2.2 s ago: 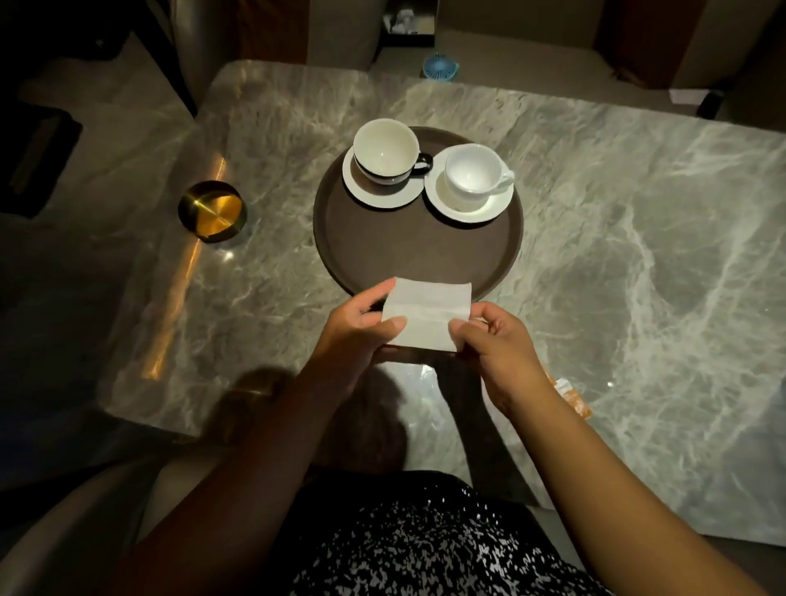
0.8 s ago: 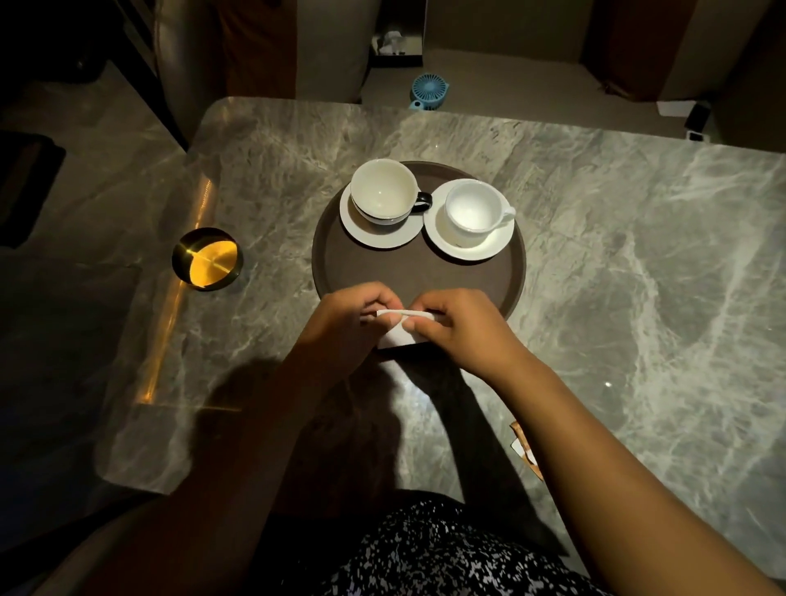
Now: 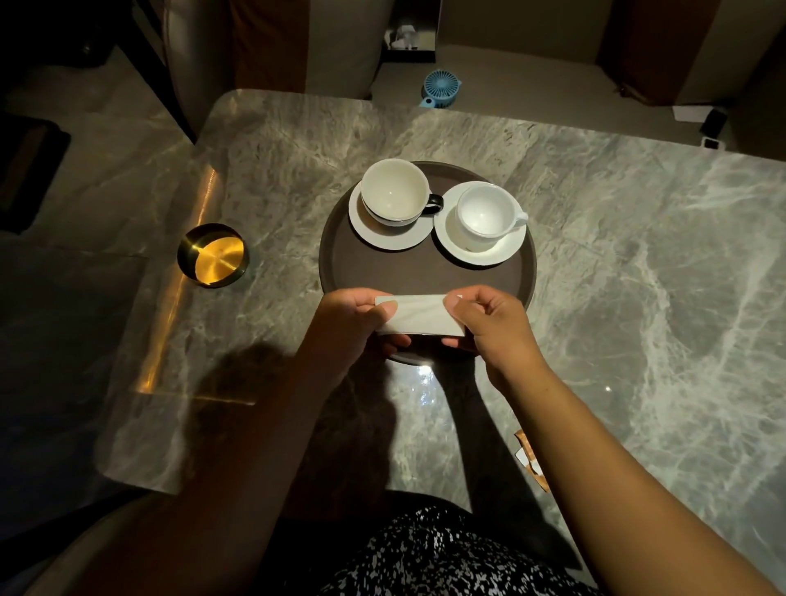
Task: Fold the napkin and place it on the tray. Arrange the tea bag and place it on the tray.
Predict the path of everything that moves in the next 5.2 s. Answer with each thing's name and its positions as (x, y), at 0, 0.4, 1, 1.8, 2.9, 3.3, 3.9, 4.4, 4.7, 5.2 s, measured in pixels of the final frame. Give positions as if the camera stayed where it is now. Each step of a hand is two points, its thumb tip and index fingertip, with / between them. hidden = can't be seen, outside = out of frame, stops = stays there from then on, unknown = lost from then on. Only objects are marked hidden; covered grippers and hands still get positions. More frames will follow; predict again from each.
white paper napkin: (419, 315) (412, 304) (394, 306) (378, 297) (375, 296) (378, 298) (391, 304) stops
left hand: (389, 307)/(401, 308) (381, 317)/(390, 311) (357, 309)/(360, 309) (343, 289)/(339, 294) (348, 305)/(356, 276) (348, 304)/(353, 283) (398, 295)/(390, 277) (484, 358)/(480, 326) (523, 428)/(519, 392) (517, 438)/(527, 439)
right hand: (447, 301)/(444, 303) (445, 306)/(448, 308) (427, 313)/(430, 316) (410, 305)/(413, 308) (405, 308)/(410, 291) (404, 310)/(407, 286) (447, 302)/(456, 269) (549, 367)/(557, 330) (578, 433)/(589, 401) (544, 422)/(560, 416)

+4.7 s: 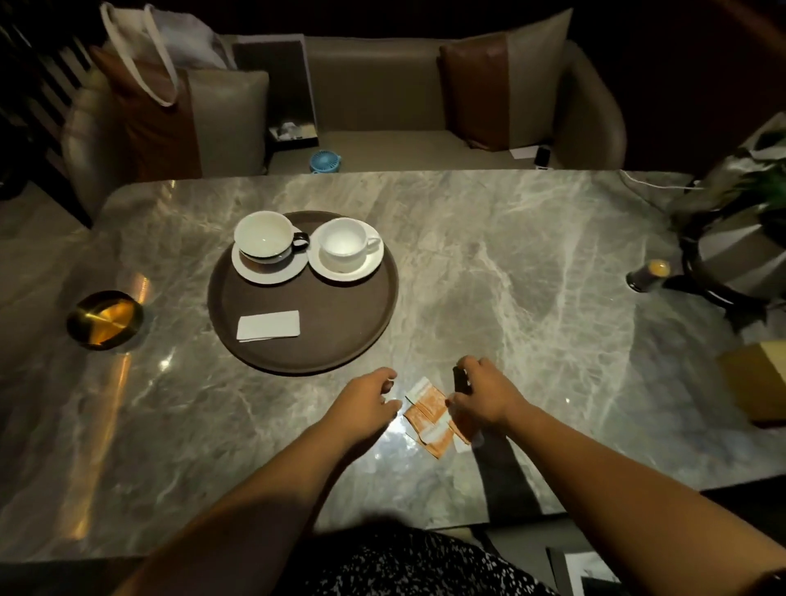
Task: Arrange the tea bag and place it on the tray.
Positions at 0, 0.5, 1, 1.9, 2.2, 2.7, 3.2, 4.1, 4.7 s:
orange and white tea bag: (426, 401) (422, 397) (407, 386) (380, 381) (377, 382) (381, 381) (389, 392) hidden hidden
orange and white tea bag: (429, 425) (429, 425) (429, 425) (424, 424) (422, 421) (438, 390) (394, 368) (393, 375) (403, 374)
left hand: (399, 402)/(395, 374) (399, 414)/(407, 413) (389, 368)/(405, 381) (378, 371)/(392, 366) (370, 370)/(384, 365) (374, 368)/(390, 364) (377, 357)/(399, 361) (397, 361)/(404, 359) (406, 365)/(413, 357)
right hand: (449, 397)/(458, 370) (426, 398)/(441, 390) (417, 385)/(421, 395) (426, 396)/(442, 402) (425, 414)/(437, 411) (442, 382)/(448, 388) (401, 356)/(406, 361) (402, 361)/(409, 368) (458, 384)/(464, 390)

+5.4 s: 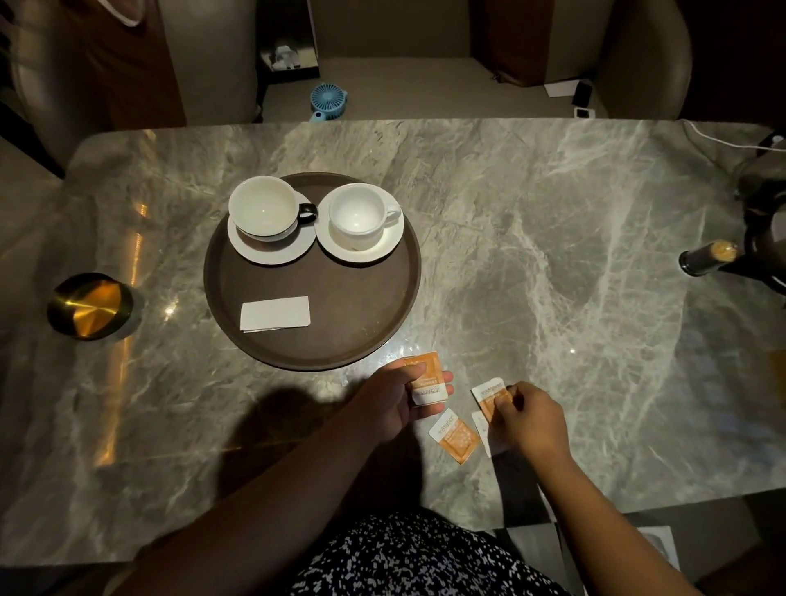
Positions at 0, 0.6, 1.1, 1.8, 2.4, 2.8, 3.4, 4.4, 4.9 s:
orange and white tea bag: (494, 399) (436, 374) (425, 383) (416, 389) (413, 385) (418, 392) hidden hidden hidden
orange and white tea bag: (453, 436) (453, 436) (453, 436) (447, 432) (459, 392) (441, 378) (431, 385) (432, 390) (424, 384)
white tea bag: (489, 437) (489, 437) (489, 437) (489, 437) (489, 437) (489, 437) hidden (493, 421) (454, 373)
left hand: (425, 369)/(435, 363) (417, 342)/(444, 361) (428, 382)/(439, 371) (418, 386)/(428, 375) (415, 380)/(423, 368) (419, 356)/(440, 369) (433, 375)/(441, 372) (434, 380)/(443, 373) (414, 351)/(442, 365)
right hand: (502, 397)/(503, 409) (448, 371)/(450, 377) (441, 380)/(450, 391) (452, 426)/(467, 418) (472, 379)/(477, 390) (454, 371)/(460, 382) (442, 379)/(449, 386) (501, 412)/(507, 420) (463, 366)/(468, 378)

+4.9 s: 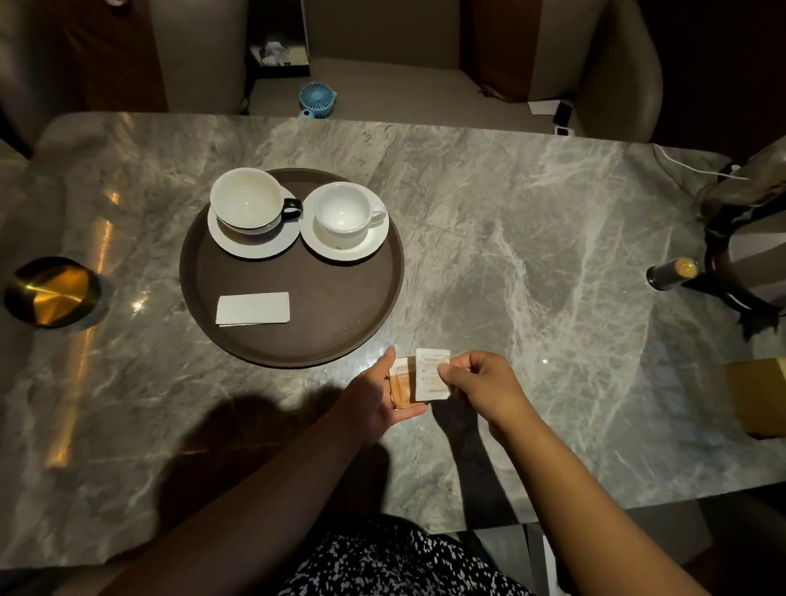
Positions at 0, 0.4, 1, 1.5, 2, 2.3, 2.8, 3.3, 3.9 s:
white tea bag: (432, 374) (404, 378) (388, 372) (361, 354) (343, 322) (337, 304) (336, 295) stops
left hand: (393, 351)/(421, 367) (373, 344)/(410, 361) (392, 366)/(401, 359) (367, 351)/(377, 338) (348, 317)/(359, 309) (336, 306)/(344, 309) (330, 300)/(326, 301) (332, 295)/(323, 293) (328, 296)/(316, 294)
right hand: (442, 367)/(446, 380) (415, 369)/(421, 379) (400, 364)/(409, 370) (381, 353)/(387, 354) (357, 332)/(355, 331) (349, 315)/(349, 314) (347, 299)/(357, 301) (355, 296)/(359, 298) (355, 295)/(362, 296)

